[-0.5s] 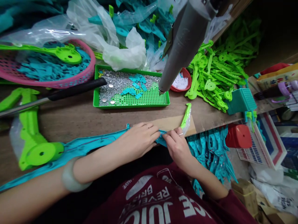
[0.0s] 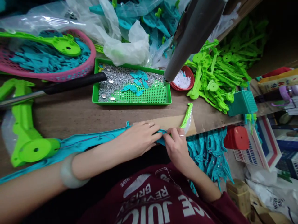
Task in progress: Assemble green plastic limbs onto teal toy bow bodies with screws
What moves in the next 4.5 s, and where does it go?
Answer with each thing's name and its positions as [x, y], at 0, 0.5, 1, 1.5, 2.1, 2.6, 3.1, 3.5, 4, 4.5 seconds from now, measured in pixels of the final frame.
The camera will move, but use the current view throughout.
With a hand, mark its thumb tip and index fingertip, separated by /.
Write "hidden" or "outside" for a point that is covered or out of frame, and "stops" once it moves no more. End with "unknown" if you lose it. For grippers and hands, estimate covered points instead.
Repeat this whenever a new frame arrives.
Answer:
teal bow body half with open inner side: [125, 131] [125, 130] [127, 132] [128, 135] [127, 135] [128, 149] [129, 150] [130, 150] [129, 147] [126, 145]
green limb with clear blade: [187, 118] [187, 118] [187, 120] [188, 117] [186, 120] [186, 120] [187, 120] [187, 120] [187, 120] [187, 125]
left hand: [156, 142]/[157, 138] [155, 141]/[158, 136] [157, 140]/[158, 135] [158, 140]/[159, 136] [157, 139]/[157, 135] [157, 140]/[156, 136] [160, 139]/[157, 136] [159, 139]/[156, 136] [156, 140]/[158, 135] [98, 181]/[109, 172]
right hand: [166, 137]/[164, 140] [169, 139]/[161, 137] [168, 143]/[161, 137] [167, 133]/[166, 135] [162, 151]/[161, 143] [161, 150]/[159, 142] [160, 149]/[158, 142] [159, 147]/[159, 140] [156, 154]/[159, 148] [175, 147]/[174, 146]

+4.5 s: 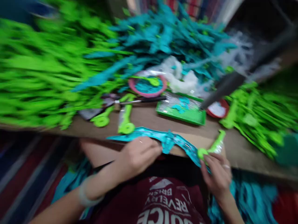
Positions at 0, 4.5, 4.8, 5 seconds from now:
teal bow body cover half: hidden [140, 141] [199, 132] [198, 129]
green limb with clear blade: [216, 144] [207, 150] stops
right hand: [200, 161]/[200, 158] [161, 136]/[142, 121] [208, 139]/[204, 121] [207, 138]/[203, 122]

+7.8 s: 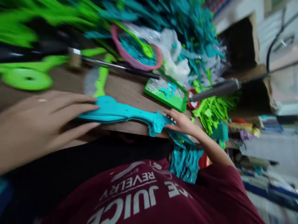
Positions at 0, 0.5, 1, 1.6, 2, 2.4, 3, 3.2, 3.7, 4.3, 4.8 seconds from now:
teal bow body cover half: [157, 123] [158, 124] [165, 124] [138, 127] [136, 126] [136, 126] [135, 126] [135, 127] [138, 129] [167, 130] [165, 127]
green limb with clear blade: hidden hidden hidden [176, 121] [171, 119] [171, 118] [169, 116] [169, 116] [175, 117] [195, 122] [200, 121]
green limb with clear blade: [100, 81] [100, 81] [100, 81] [113, 104] [115, 102] [113, 102] [113, 102] [113, 102] [115, 104] [116, 105] [120, 100]
gray electric screwdriver: [215, 91] [215, 91] [215, 91] [215, 91] [215, 91] [215, 91] [215, 91] [215, 91] [215, 91] [215, 91] [219, 77]
right hand: [166, 128]/[163, 114] [164, 128]/[164, 119] [170, 129]/[168, 117] [127, 144]/[124, 121] [128, 143]/[123, 118] [128, 143]/[122, 118] [129, 144]/[122, 118] [127, 146]/[122, 119] [130, 142]/[126, 120] [173, 144]/[173, 131] [197, 87]/[197, 76]

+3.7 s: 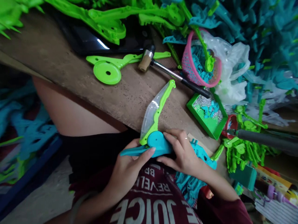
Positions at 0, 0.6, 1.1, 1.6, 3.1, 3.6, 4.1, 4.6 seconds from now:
teal bow body cover half: [170, 146] [194, 154] [191, 147] [190, 152] [191, 148] [190, 146] [193, 148] [193, 147]
green limb with clear blade: [217, 153] [224, 157] stops
green limb with clear blade: [157, 110] [151, 110] [166, 108] stops
gray electric screwdriver: [268, 140] [268, 140] outside outside [294, 143] [265, 174] [263, 142] [262, 122]
left hand: [153, 147]/[150, 145] [181, 179]/[189, 167] [188, 162]/[197, 156] [210, 134]/[210, 127] [186, 165]/[194, 160] [189, 166]/[194, 162] [189, 165]/[194, 160] [189, 162]/[194, 158]
right hand: [159, 160]/[164, 134] [196, 175]/[202, 160] [258, 126]/[261, 110] [270, 130]/[273, 122] [262, 131]/[263, 121] [221, 159]/[230, 147] unknown

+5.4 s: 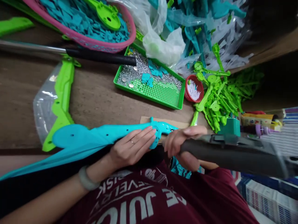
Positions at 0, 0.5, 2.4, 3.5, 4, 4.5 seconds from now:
teal bow body cover half: [154, 132] [151, 129] [160, 135] [150, 132] stops
gray electric screwdriver: [230, 154] [192, 174] [204, 58] [241, 68] [222, 128] [220, 115]
left hand: [151, 144]/[156, 137] [147, 145]/[157, 138] [177, 133]/[177, 135] [168, 139]/[171, 131] [164, 145]/[166, 146] [166, 142]/[169, 138]
right hand: [184, 162]/[193, 136] [148, 173]/[148, 158] [185, 69]/[189, 69] [211, 71]/[212, 64] [187, 130]/[194, 116] [188, 126]/[181, 110]

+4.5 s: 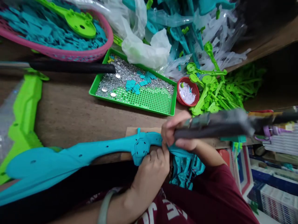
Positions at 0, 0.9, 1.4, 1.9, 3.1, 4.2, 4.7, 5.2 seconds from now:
teal bow body cover half: [140, 147] [130, 154] [126, 156] [126, 154] [107, 176] [102, 163] [109, 144] [119, 143]
green limb with clear blade: [191, 134] [191, 134] [191, 134] [191, 134] [184, 142] [189, 154] [187, 147] [185, 143]
green limb with clear blade: [22, 118] hidden hidden hidden outside outside [2, 85] outside
gray electric screwdriver: [212, 126] [247, 77] [240, 165] [230, 140] hidden [187, 85] stops
left hand: [157, 156]/[161, 150] [177, 160]/[182, 154] [175, 161]/[179, 161] [172, 167]/[182, 169] [172, 185]/[162, 162] [176, 176]/[165, 172] [186, 170]/[180, 170] [184, 161]/[177, 157]
right hand: [173, 141]/[167, 121] [203, 84]/[210, 76] [196, 158]/[208, 143] [202, 151]/[185, 130] [190, 212]/[189, 198] [177, 176]/[176, 157] [174, 167]/[176, 150] [196, 92]/[196, 71]

